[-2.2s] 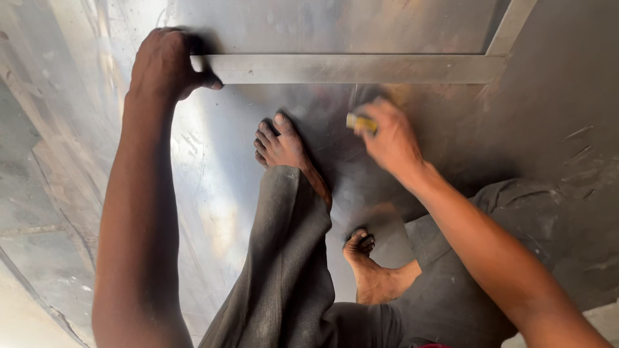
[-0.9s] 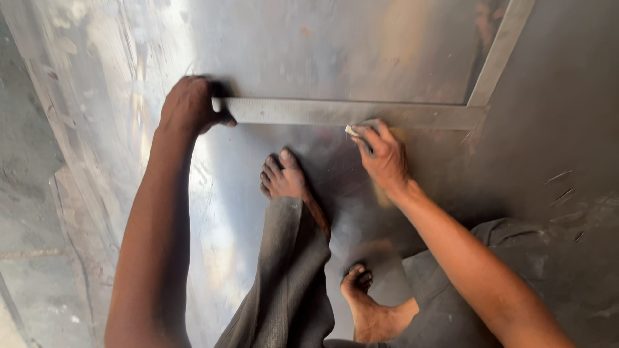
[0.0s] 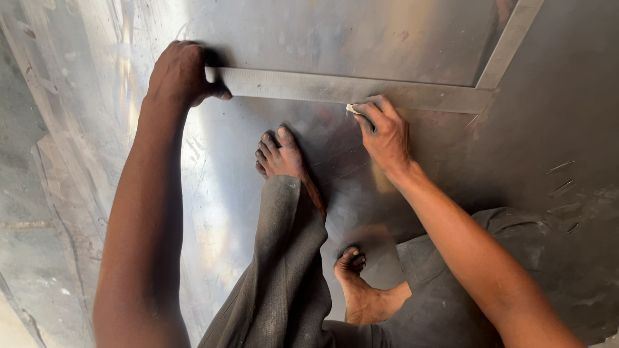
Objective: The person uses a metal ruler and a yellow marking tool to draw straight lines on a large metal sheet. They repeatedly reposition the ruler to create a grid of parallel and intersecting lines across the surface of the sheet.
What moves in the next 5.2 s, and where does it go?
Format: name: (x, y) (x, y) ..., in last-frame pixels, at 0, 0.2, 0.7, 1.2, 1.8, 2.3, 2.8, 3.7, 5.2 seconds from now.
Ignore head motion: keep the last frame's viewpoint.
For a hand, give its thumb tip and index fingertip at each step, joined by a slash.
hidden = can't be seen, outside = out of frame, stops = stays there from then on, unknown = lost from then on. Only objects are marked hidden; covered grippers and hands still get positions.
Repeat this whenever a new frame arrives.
L-shaped metal ruler: (348, 90) (347, 90) (342, 89) (341, 88) (340, 85) (361, 16) outside (462, 12) (470, 25)
yellow marking tool: (355, 109) (353, 108) (356, 129) (344, 108) (337, 103) (419, 160) hidden hidden hidden
left hand: (226, 93)/(221, 77) (223, 93)/(220, 74) (215, 93)/(218, 71) (215, 90)/(213, 67) (213, 91)/(212, 68) (247, 111)/(236, 99) (423, 104)/(395, 92) outside outside
right hand: (356, 117)/(357, 107) (356, 117)/(355, 110) (356, 137)/(357, 127) (344, 114)/(342, 107) (340, 109)/(344, 107) (421, 158)/(416, 148) (405, 152)/(437, 136) (399, 151)/(428, 144) (406, 146)/(429, 140)

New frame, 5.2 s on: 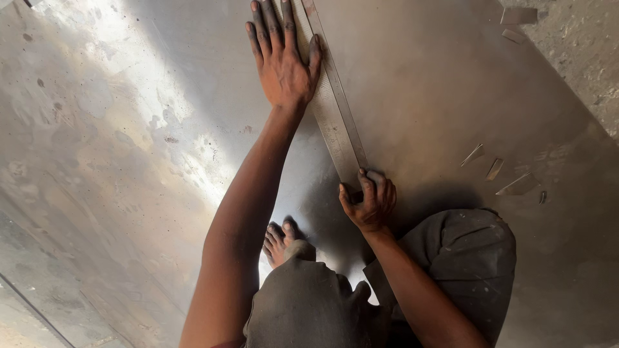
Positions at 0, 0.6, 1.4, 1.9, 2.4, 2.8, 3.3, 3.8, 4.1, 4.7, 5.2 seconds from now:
L-shaped metal ruler: (321, 82) (313, 74) (319, 85) (306, 57) (312, 67) (314, 79) (320, 81) (245, 74) (246, 69) (203, 91) (209, 91)
yellow marking tool: hidden hidden (414, 123) outside outside (374, 166) (394, 198) (346, 145) (329, 158) (300, 180) (278, 196)
left hand: (315, 33)/outside (311, 36)/outside (316, 40)/outside (316, 40)/outside (318, 38)/outside (315, 36)/outside (324, 40)/outside (195, 191)/(179, 174) (173, 233)/(157, 222) (210, 66)/(149, 21) (203, 18)/outside
right hand: (342, 185)/(361, 171) (368, 171)/(375, 155) (425, 131)/(434, 131) outside outside (383, 183)/(375, 156) (401, 212)/(400, 189) (348, 163)/(353, 132) (286, 172)/(314, 151) (263, 205)/(282, 182) (254, 204)/(280, 182)

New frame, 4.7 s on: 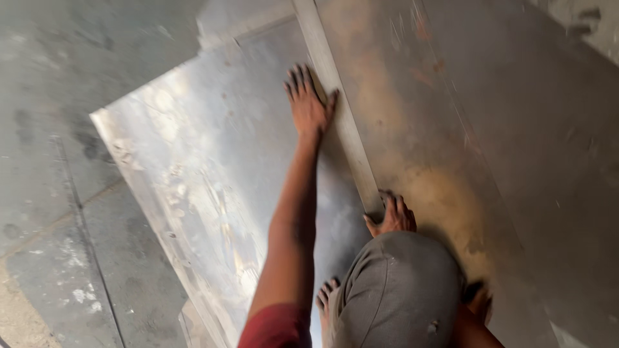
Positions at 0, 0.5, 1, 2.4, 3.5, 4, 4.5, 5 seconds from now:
L-shaped metal ruler: (335, 104) (339, 105) (335, 121) (338, 131) (342, 131) (333, 118) (336, 122) (341, 141)
yellow marking tool: (406, 180) (384, 199) hidden hidden hidden (375, 85) (322, 46) (400, 187)
left hand: (340, 88)/(302, 60) (337, 57)/(302, 29) (333, 95)/(302, 95) (336, 96)/(306, 74) (337, 108)/(318, 82) stops
right hand: (364, 216)/(382, 191) (361, 209)/(383, 187) (365, 221)/(383, 200) (369, 227)/(387, 213) (378, 226)/(393, 214) (378, 89)/(382, 79) (325, 62)/(328, 51) (408, 202)/(408, 190)

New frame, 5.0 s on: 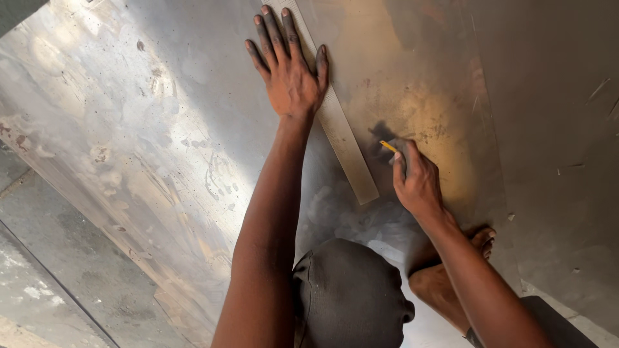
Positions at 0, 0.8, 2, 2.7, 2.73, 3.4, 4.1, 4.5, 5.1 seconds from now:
L-shaped metal ruler: (317, 95) (308, 89) (310, 89) (303, 67) (303, 66) (315, 91) (301, 95) (299, 86) (303, 91)
yellow marking tool: (389, 147) (368, 197) (370, 197) outside outside (383, 206) (359, 194) stops
left hand: (317, 48)/(282, 12) (310, 53)/(270, 13) (309, 54)/(272, 15) (318, 56)/(282, 15) (318, 56)/(282, 16) (307, 50)/(278, 14) (299, 53)/(258, 18) (300, 51)/(258, 15) (302, 52)/(260, 14)
right hand: (397, 165)/(398, 151) (351, 200)/(370, 187) (352, 203)/(371, 187) outside outside (390, 212)/(380, 191) (339, 203)/(361, 182) stops

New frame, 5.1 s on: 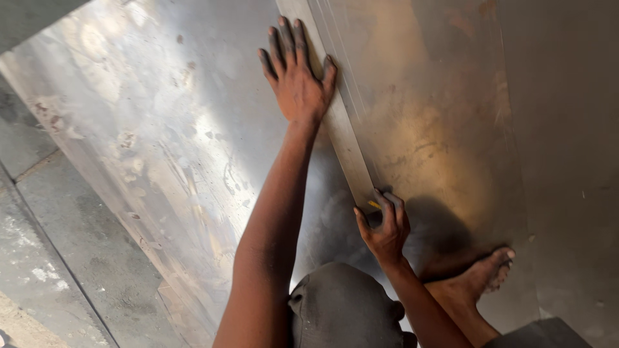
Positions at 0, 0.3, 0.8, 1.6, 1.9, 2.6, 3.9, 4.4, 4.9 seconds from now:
L-shaped metal ruler: (327, 97) (327, 105) (329, 103) (322, 75) (326, 79) (324, 96) (263, 177) (271, 171) (258, 177)
yellow marking tool: (373, 204) (374, 207) (375, 207) outside outside (385, 195) hidden (364, 200) (286, 193)
left hand: (329, 59)/(294, 20) (330, 60)/(292, 26) (329, 61)/(294, 23) (325, 61)/(299, 26) (327, 63)/(302, 29) (329, 60)/(296, 26) (195, 220)/(179, 199) (201, 221)/(190, 208) (203, 219)/(189, 211)
right hand: (356, 207)/(378, 191) (355, 210)/(376, 193) (357, 210)/(378, 193) outside outside (382, 204)/(379, 202) (339, 179)/(342, 166) (366, 204)/(362, 195) (286, 197)/(284, 190)

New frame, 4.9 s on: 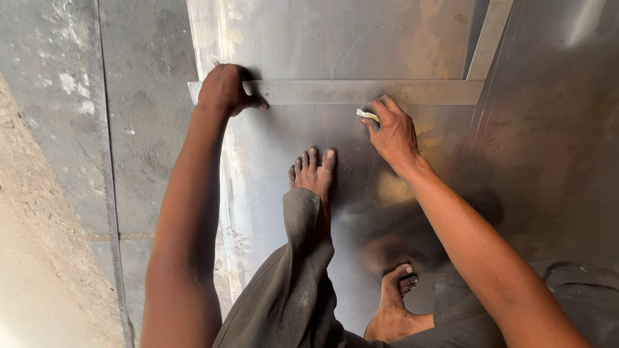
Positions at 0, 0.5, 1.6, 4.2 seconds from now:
L-shaped metal ruler: (337, 92) (333, 92) (337, 91) (339, 48)
left hand: (263, 110)/(252, 96) (264, 109)/(253, 95) (270, 107)/(260, 85) unknown
right hand: (365, 120)/(369, 111) (361, 115)/(366, 109) (355, 171)/(370, 161) (322, 167)/(350, 155)

